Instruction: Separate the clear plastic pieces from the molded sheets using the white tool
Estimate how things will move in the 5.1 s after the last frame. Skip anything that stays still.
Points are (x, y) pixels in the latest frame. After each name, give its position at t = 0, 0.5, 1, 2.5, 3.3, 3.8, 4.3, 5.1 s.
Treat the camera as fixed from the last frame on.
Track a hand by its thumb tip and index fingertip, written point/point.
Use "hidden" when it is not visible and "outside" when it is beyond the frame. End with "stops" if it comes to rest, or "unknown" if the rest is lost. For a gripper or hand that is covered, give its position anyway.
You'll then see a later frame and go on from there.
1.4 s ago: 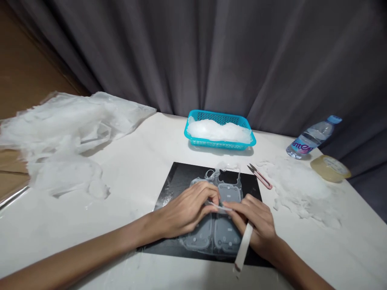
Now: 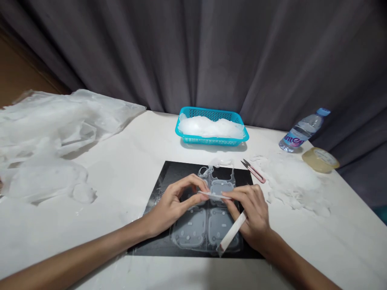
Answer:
white flat tool: (232, 232) (228, 234) (228, 233) (228, 237) (226, 235) (227, 237) (226, 244) (226, 238)
clear plastic piece: (215, 196) (212, 198) (213, 202) (207, 198) (212, 201) (211, 202) (210, 205) (213, 204)
left hand: (206, 196)/(206, 195) (208, 201)/(211, 197) (209, 204)/(210, 200) (213, 204)/(213, 201) (209, 201)/(211, 202) (209, 202)/(211, 204) (210, 206)/(213, 205) (212, 206)/(212, 204)
right hand: (226, 197)/(223, 195) (223, 203)/(221, 201) (226, 202)/(221, 202) (222, 203)/(219, 200) (222, 203)/(220, 197) (223, 204)/(218, 199) (220, 208)/(217, 204) (221, 206)/(219, 204)

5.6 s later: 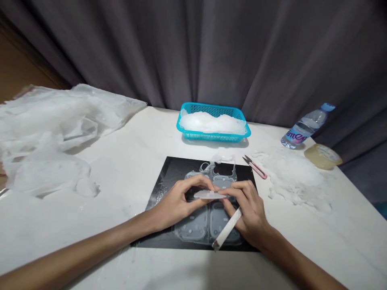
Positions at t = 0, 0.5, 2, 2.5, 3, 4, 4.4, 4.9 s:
white flat tool: (227, 228) (228, 233) (263, 203) (257, 209) (258, 210) (260, 218) (258, 233) (277, 194)
clear plastic piece: (223, 182) (223, 182) (223, 182) (223, 182) (223, 182) (223, 182) (223, 182) (231, 168)
left hand: (215, 197)/(217, 194) (214, 201)/(218, 198) (220, 211)/(225, 179) (220, 208)/(226, 189) (221, 209)/(227, 190) (222, 209)/(227, 190) (224, 203)/(225, 182) (224, 204)/(221, 157)
right hand: (225, 196)/(221, 192) (221, 201)/(219, 198) (233, 201)/(232, 204) (232, 203)/(228, 204) (231, 204)/(226, 203) (232, 204)/(228, 205) (229, 205)/(220, 197) (247, 171)/(239, 166)

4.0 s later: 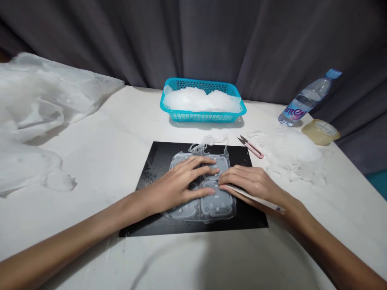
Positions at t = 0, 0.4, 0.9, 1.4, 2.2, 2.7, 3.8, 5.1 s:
white flat tool: (254, 199) (252, 213) (272, 173) (271, 191) (232, 194) (232, 196) (231, 181) (230, 167)
clear plastic piece: (216, 168) (216, 168) (221, 150) (207, 157) (205, 167) (190, 149) (197, 161) (194, 187)
left hand: (214, 193)/(219, 174) (217, 187)/(217, 166) (216, 188)/(211, 139) (214, 158)/(207, 166) (219, 165)/(211, 171) (204, 140)/(198, 151) (211, 159)/(205, 156) (209, 199)/(205, 181)
right hand: (225, 187)/(220, 188) (222, 188)/(213, 181) (240, 152)/(232, 146) (254, 155)/(238, 150) (223, 169)/(216, 167) (229, 167)/(225, 171) (212, 169)/(212, 169) (228, 159)/(227, 157)

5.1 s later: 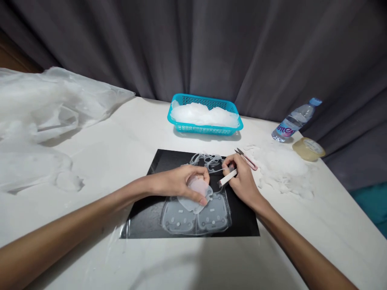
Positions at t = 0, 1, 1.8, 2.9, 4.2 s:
white flat tool: (228, 177) (226, 204) (216, 200) (229, 200) (224, 210)
clear plastic piece: (196, 193) (199, 188) (198, 96) hidden hidden
left hand: (208, 205)/(205, 189) (211, 182)/(209, 184) (203, 91)/(203, 96) (193, 208)/(197, 181) (195, 207)/(198, 183)
right hand: (227, 169)/(226, 167) (215, 189)/(215, 190) (213, 183)/(214, 183) (204, 195)/(200, 200) (200, 205)/(196, 204)

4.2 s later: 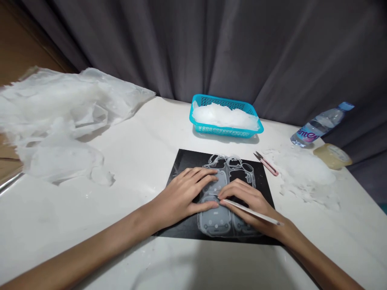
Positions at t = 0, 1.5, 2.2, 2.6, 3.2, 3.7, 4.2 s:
white flat tool: (251, 212) (252, 210) (245, 220) (275, 180) (297, 216) (237, 217) (241, 218)
clear plastic piece: (215, 182) (215, 182) (215, 182) (236, 162) (228, 177) (217, 172) (218, 179)
left hand: (219, 207)/(220, 182) (221, 208)/(224, 180) (220, 208)/(224, 171) (219, 207)/(219, 164) (220, 177)/(219, 177) (222, 182)/(210, 168) (227, 189)/(218, 184)
right hand: (225, 204)/(220, 204) (227, 204)/(224, 204) (228, 202)/(218, 195) (255, 164)/(247, 160) (267, 186)/(251, 164) (223, 195)/(226, 189) (225, 195)/(226, 199)

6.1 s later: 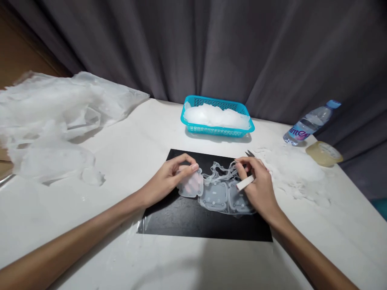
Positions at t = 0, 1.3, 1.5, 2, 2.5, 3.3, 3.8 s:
white flat tool: (245, 183) (225, 241) (228, 223) (223, 210) (271, 207) (248, 217) (247, 224)
clear molded plastic sheet: (225, 193) (222, 193) (220, 193) (217, 191) (225, 194) (222, 187) (222, 180)
clear plastic piece: (190, 182) (199, 180) (199, 178) (196, 91) hidden hidden hidden
left hand: (201, 166)/(196, 170) (184, 151)/(201, 163) (185, 152)/(202, 163) (205, 95)/(201, 92) (204, 215)/(213, 195) (206, 210)/(214, 183) (203, 215)/(209, 218)
right hand: (238, 166)/(236, 166) (213, 211)/(214, 215) (224, 196)/(221, 200) (222, 186)/(221, 192) (266, 201)/(227, 189) (218, 212)/(215, 211) (218, 210)/(213, 210)

